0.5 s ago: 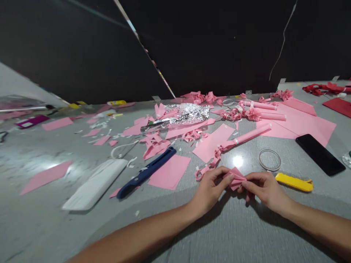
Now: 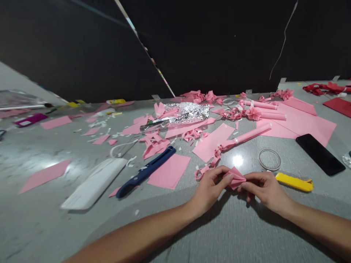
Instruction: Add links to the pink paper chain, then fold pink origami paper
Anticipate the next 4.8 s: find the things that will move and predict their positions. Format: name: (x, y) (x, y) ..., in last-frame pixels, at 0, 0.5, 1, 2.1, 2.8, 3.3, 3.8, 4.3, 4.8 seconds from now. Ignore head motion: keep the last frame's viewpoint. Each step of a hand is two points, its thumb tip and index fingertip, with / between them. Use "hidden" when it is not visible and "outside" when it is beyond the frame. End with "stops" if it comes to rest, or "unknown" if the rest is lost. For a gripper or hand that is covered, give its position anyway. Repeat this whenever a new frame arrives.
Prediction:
left hand: (236, 174)/(236, 179) (237, 175)/(238, 181) (238, 178)/(240, 179) (240, 181)/(242, 182) (242, 183)/(243, 182) (243, 184)/(245, 186) (240, 184)/(241, 172) (239, 183)/(241, 173) (239, 179)/(241, 186)
right hand: (238, 183)/(234, 187) (238, 183)/(234, 188) (240, 180)/(236, 185) (238, 181)/(235, 187) (241, 178)/(240, 187) (238, 182)/(239, 190) stops

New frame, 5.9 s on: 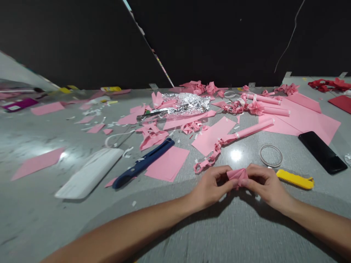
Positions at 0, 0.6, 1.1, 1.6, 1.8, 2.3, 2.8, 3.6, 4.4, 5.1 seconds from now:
small folded pink origami paper: (239, 178) (239, 183) (240, 185) (240, 185) (239, 189) (237, 192) (238, 190) (238, 190) (241, 175) (240, 176)
left hand: (242, 182)/(237, 188) (241, 178)/(236, 191) (241, 180)/(236, 192) (242, 180)/(238, 191) (241, 180)/(241, 185) (237, 179)/(238, 188) (237, 177)/(238, 186) (239, 176)/(239, 185) (246, 189)/(243, 167) (244, 186)/(244, 168)
right hand: (239, 180)/(240, 188) (238, 181)/(240, 191) (238, 182)/(240, 192) (237, 183)/(241, 193) (237, 185)/(239, 196) (234, 189)/(235, 198) (234, 187)/(238, 197) (235, 185)/(238, 198) (243, 172)/(242, 184) (243, 171)/(242, 184)

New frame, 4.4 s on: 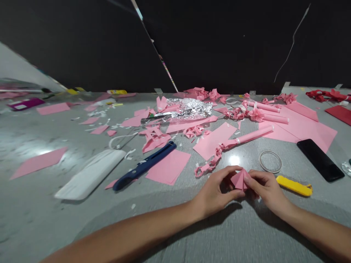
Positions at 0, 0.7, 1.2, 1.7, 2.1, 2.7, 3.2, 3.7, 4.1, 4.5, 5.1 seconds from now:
left hand: (245, 194)/(243, 172) (244, 191)/(244, 173) (245, 192)/(244, 174) (245, 191)/(244, 174) (245, 192)/(244, 174) (239, 181)/(246, 173) (233, 186)/(245, 186) (235, 177)/(238, 173) (236, 177)/(238, 173) (235, 175)/(237, 171) (235, 174)/(237, 171)
right hand: (243, 177)/(242, 189) (243, 176)/(242, 189) (244, 177)/(242, 189) (243, 177)/(243, 190) (243, 177)/(242, 190) (241, 181)/(242, 192) (243, 178)/(245, 194) (241, 181)/(239, 196) (241, 181)/(237, 193) (246, 179)/(239, 169) (241, 185)/(237, 189)

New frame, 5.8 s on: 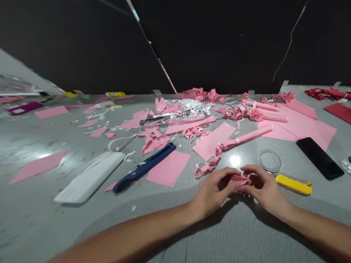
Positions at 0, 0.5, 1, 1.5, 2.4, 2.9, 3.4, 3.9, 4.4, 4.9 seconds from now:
left hand: (241, 182)/(243, 177) (237, 180)/(240, 173) (242, 184)/(240, 169) (241, 183)/(240, 170) (240, 181)/(241, 184) (237, 175)/(238, 182) (237, 177)/(238, 178) (236, 176)/(237, 176) (239, 179)/(241, 180) (239, 179)/(240, 178)
right hand: (239, 187)/(239, 173) (241, 177)/(238, 187) (240, 179)/(237, 185) (242, 179)/(238, 181) (246, 176)/(243, 173) (245, 177)/(240, 178) (245, 175)/(241, 174) (249, 173)/(241, 167) (244, 179)/(240, 176) (243, 182)/(238, 173)

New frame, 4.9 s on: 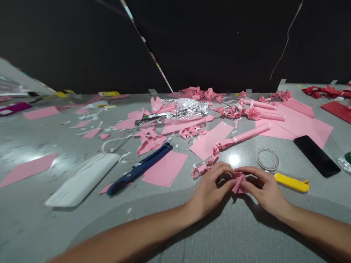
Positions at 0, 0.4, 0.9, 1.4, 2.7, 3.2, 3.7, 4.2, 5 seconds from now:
left hand: (237, 179)/(237, 178) (233, 176)/(234, 178) (235, 179)/(234, 181) (233, 178)/(232, 178) (241, 182)/(242, 182) (241, 186)/(241, 182) (244, 189)/(241, 187) (243, 188)/(241, 189) (242, 189)/(241, 182)
right hand: (241, 181)/(235, 172) (239, 183)/(234, 175) (240, 181)/(240, 176) (242, 178)/(238, 178) (237, 181)/(235, 183) (236, 181)/(235, 185) (240, 180)/(237, 184) (238, 181)/(236, 186) (240, 178)/(238, 183)

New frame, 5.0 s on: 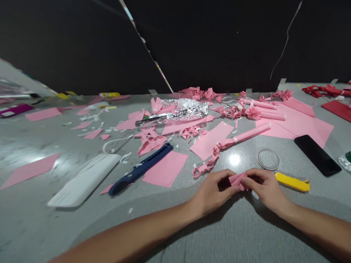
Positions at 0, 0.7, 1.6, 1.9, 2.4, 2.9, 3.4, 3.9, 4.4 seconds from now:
small folded pink origami paper: (238, 181) (237, 181) (238, 181) (239, 179) (242, 175) stops
left hand: (243, 189)/(241, 181) (238, 180)/(239, 178) (235, 174)/(233, 187) (236, 174)/(238, 178) (240, 187)/(239, 169) (239, 184)/(241, 172) (240, 187)/(243, 175) (239, 188)/(243, 177) (238, 182)/(239, 167)
right hand: (241, 177)/(239, 182) (240, 182)/(235, 188) (240, 179)/(236, 185) (242, 176)/(236, 179) (245, 169)/(239, 161) (245, 169)/(240, 163) (245, 169)/(240, 162) (244, 171)/(241, 172) (244, 171)/(240, 171)

